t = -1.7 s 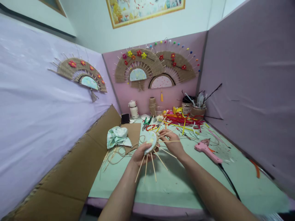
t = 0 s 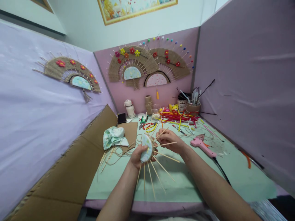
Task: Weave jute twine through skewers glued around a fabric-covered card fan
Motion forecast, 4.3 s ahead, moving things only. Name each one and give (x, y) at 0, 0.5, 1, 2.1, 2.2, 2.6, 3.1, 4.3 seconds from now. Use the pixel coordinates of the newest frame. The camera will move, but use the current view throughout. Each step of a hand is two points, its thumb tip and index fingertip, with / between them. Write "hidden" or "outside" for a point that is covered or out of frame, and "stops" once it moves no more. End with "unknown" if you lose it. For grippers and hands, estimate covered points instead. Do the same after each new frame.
fabric-covered card fan with skewers: (147, 149) (146, 146) (149, 147) (151, 158) (152, 158) (152, 158) (155, 163) (158, 165)
length of jute twine: (157, 136) (165, 130) (165, 128) (154, 136) (154, 136) (161, 132) (166, 133) (154, 139)
left hand: (148, 146)/(152, 141) (148, 141)/(151, 139) (151, 144)/(155, 141) (150, 152)/(157, 147) (151, 153)/(157, 147) (151, 154)/(156, 147) (156, 159)/(161, 153) (160, 151)/(165, 152)
right hand: (159, 138)/(163, 138) (176, 127)/(172, 129) (170, 119)/(170, 121) (159, 128)/(158, 130) (160, 128)/(158, 130) (167, 124)/(166, 126) (170, 124)/(171, 127) (154, 134)/(155, 137)

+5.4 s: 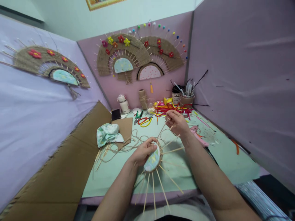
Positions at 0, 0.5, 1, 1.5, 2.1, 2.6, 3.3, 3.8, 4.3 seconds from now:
fabric-covered card fan with skewers: (153, 157) (152, 156) (147, 145) (142, 143) (140, 142) (145, 147) (147, 150) stops
length of jute twine: (164, 126) (162, 126) (154, 126) (152, 133) (152, 130) (155, 124) stops
left hand: (157, 147)/(157, 143) (155, 145)/(154, 140) (144, 134)/(140, 130) (137, 132)/(133, 129) (135, 132)/(134, 129) (142, 135)/(140, 133) (146, 138)/(144, 136) stops
right hand: (168, 113)/(168, 114) (166, 113)/(169, 114) (156, 123)/(159, 124) (153, 131)/(156, 133) (156, 127)/(156, 133) (160, 119)/(160, 123) (161, 116)/(165, 122) stops

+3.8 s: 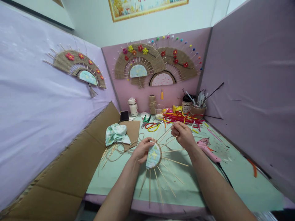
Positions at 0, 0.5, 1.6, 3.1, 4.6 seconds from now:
fabric-covered card fan with skewers: (154, 155) (154, 156) (148, 148) (150, 146) (143, 146)
length of jute twine: (168, 130) (168, 130) (155, 147) (154, 138) (162, 136)
left hand: (156, 143)/(153, 140) (156, 144)/(154, 141) (144, 136)/(143, 133) (148, 136)/(148, 134) (144, 139)/(143, 133)
right hand: (173, 123)/(174, 128) (173, 124)/(176, 129) (159, 153)/(157, 152) (153, 143)/(149, 135) (164, 134)/(165, 136)

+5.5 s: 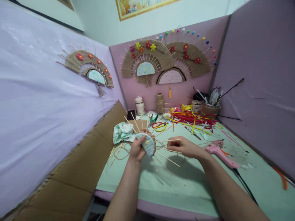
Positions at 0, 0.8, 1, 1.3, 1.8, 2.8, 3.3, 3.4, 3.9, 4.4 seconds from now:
fabric-covered card fan with skewers: (147, 143) (145, 136) (146, 128) (145, 106) (127, 97) (93, 152) (102, 159) (115, 152) (149, 136) (147, 137)
length of jute twine: (164, 142) (167, 145) (167, 145) (167, 145) (167, 145) (148, 143) (153, 142) (154, 142) (163, 143) (161, 148)
pink hot glue gun: (221, 155) (222, 150) (222, 151) (227, 160) (249, 157) (241, 160) (238, 161) stops
left hand: (146, 136)/(144, 130) (140, 129)/(142, 124) (142, 122)/(144, 118) (140, 102)/(144, 99) (122, 91)/(126, 89) (86, 134)/(91, 126) (95, 145)/(98, 138) (108, 139)/(110, 133) (147, 127)/(153, 123) (145, 128)/(146, 126)
right hand: (167, 148)/(172, 151) (217, 154)/(224, 151) (222, 155)/(226, 154) (232, 162)/(233, 163) (255, 163)/(249, 162) (179, 114)/(177, 115) unknown

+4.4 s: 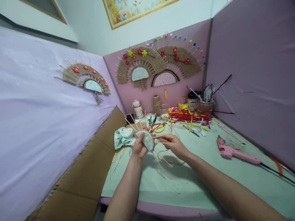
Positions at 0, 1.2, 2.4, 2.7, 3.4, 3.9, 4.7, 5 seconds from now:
fabric-covered card fan with skewers: (147, 140) (142, 141) (145, 141) (146, 140) (149, 137) (145, 139) (140, 137) (138, 136)
length of jute twine: (161, 149) (165, 143) (160, 144) (156, 144) (161, 145) (157, 142) (162, 141) (163, 142)
left hand: (144, 131)/(145, 129) (139, 132)/(138, 128) (140, 132)/(144, 130) (142, 132)/(145, 130) (153, 136)/(154, 133) (147, 134)/(149, 132) (139, 132)/(143, 130) (138, 131)/(140, 129)
right hand: (159, 139)/(155, 138) (169, 128)/(171, 134) (156, 158)/(157, 159) (157, 150)/(153, 141) (160, 139)/(155, 136) (160, 145)/(153, 139) (163, 135)/(165, 138) (164, 133)/(167, 137)

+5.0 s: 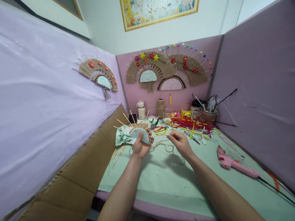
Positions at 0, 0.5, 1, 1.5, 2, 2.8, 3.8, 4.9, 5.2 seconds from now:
fabric-covered card fan with skewers: (142, 135) (142, 135) (140, 134) (143, 135) (147, 136) (147, 132) (141, 132) (149, 134) (149, 135)
left hand: (142, 130)/(144, 128) (143, 131)/(146, 130) (139, 129)/(144, 129) (139, 130)/(147, 132) (142, 132)/(148, 131) (147, 133)/(148, 130) (145, 131)/(146, 128) (152, 135)/(154, 132) (153, 135)/(156, 133)
right hand: (167, 135)/(169, 139) (172, 132)/(174, 137) (166, 137)/(166, 142) (156, 156)/(159, 160) (156, 157)/(160, 161) (158, 148)/(160, 153) (162, 141)/(164, 146) (166, 137)/(167, 141) (168, 135)/(168, 139)

